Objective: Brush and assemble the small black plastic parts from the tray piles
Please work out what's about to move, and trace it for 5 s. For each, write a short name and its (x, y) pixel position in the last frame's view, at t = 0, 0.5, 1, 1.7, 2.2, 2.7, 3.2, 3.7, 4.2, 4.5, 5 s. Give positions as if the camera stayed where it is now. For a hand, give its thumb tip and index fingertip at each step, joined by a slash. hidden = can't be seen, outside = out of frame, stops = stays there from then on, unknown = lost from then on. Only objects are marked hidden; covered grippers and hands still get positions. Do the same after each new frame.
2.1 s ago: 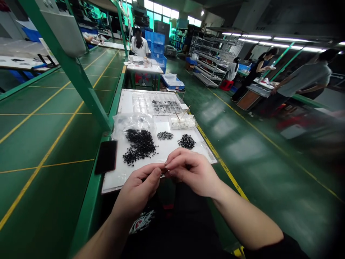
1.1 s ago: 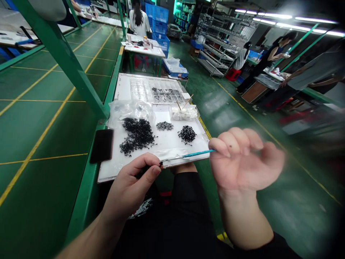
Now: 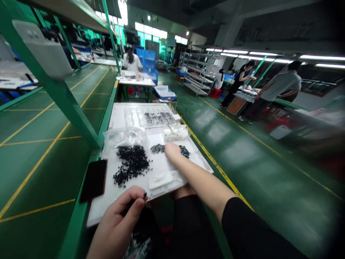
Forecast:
small black plastic stem: (145, 195) (145, 192) (145, 189) (154, 195) (152, 200) (146, 202) (145, 198) (144, 194) (143, 191) (136, 192) (134, 193)

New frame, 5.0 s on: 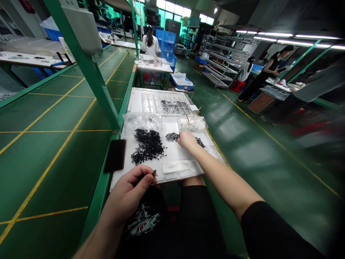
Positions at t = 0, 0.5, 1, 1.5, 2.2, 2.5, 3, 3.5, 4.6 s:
small black plastic stem: (154, 173) (172, 182) (175, 189) (176, 185) (178, 186) (182, 173) (197, 145) hidden hidden
left hand: (154, 173)/(153, 176) (169, 182)/(170, 188) (171, 187)/(175, 192) (168, 184)/(173, 188) (172, 192)/(176, 194) (163, 178)/(165, 176) (160, 173)/(161, 163) (173, 182)/(175, 170) (179, 182)/(181, 183)
right hand: (176, 139)/(179, 138) (179, 187)/(180, 185) (175, 194)/(173, 190) (179, 186)/(177, 189) (179, 189)/(178, 189) (186, 170)/(186, 172) (196, 145)/(195, 144) (176, 185)/(173, 187) (181, 181)/(182, 183)

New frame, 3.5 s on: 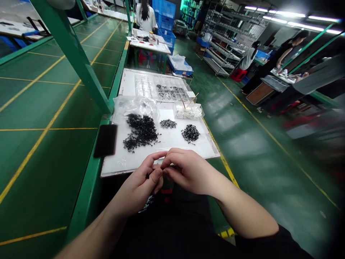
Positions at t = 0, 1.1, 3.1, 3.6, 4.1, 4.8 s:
small black plastic stem: hidden hidden (151, 163) (153, 162) (159, 161) (164, 166)
left hand: (163, 166)/(167, 155) (168, 166)/(172, 167) (149, 164)/(152, 168) (152, 164)/(154, 168) (157, 166)/(160, 169) (155, 172)/(165, 172)
right hand: (167, 169)/(163, 171) (170, 165)/(171, 167) unknown

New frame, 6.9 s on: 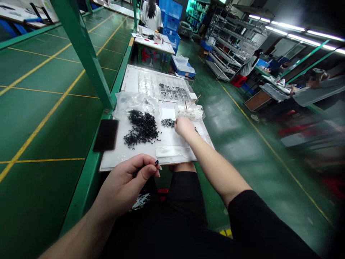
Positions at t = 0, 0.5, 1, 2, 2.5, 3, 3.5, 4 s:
small black plastic stem: (157, 163) (151, 160) (153, 164) (167, 168) (167, 171) (191, 133) hidden hidden
handful of small black plastic parts: hidden hidden hidden hidden hidden (137, 167) (145, 160) (148, 161)
left hand: (156, 163)/(156, 171) (151, 160)/(150, 168) (153, 164)/(153, 171) (161, 168)/(166, 176) (162, 166)/(165, 169) (146, 153)/(148, 148) (150, 153)/(151, 144) (162, 155)/(164, 146)

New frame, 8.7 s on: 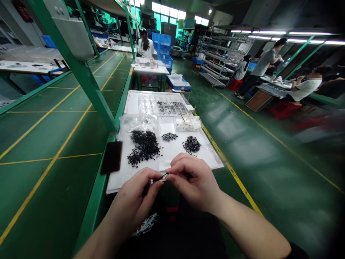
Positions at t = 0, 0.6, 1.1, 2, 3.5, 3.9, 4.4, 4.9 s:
thin blue brush: hidden hidden (182, 167) (195, 149) hidden hidden hidden hidden
handful of small black plastic parts: hidden hidden (142, 187) (140, 188) hidden (147, 184) (146, 179) (144, 176)
left hand: (158, 181)/(164, 181) (156, 174)/(155, 187) (159, 177)/(160, 183) (156, 177)/(158, 184) unknown
right hand: (167, 179)/(167, 179) (158, 191)/(159, 181) (202, 160)/(199, 164) (253, 126)/(245, 136) (168, 139)/(168, 139) (176, 174)/(175, 173) (165, 180)/(165, 176) (171, 173)/(171, 173)

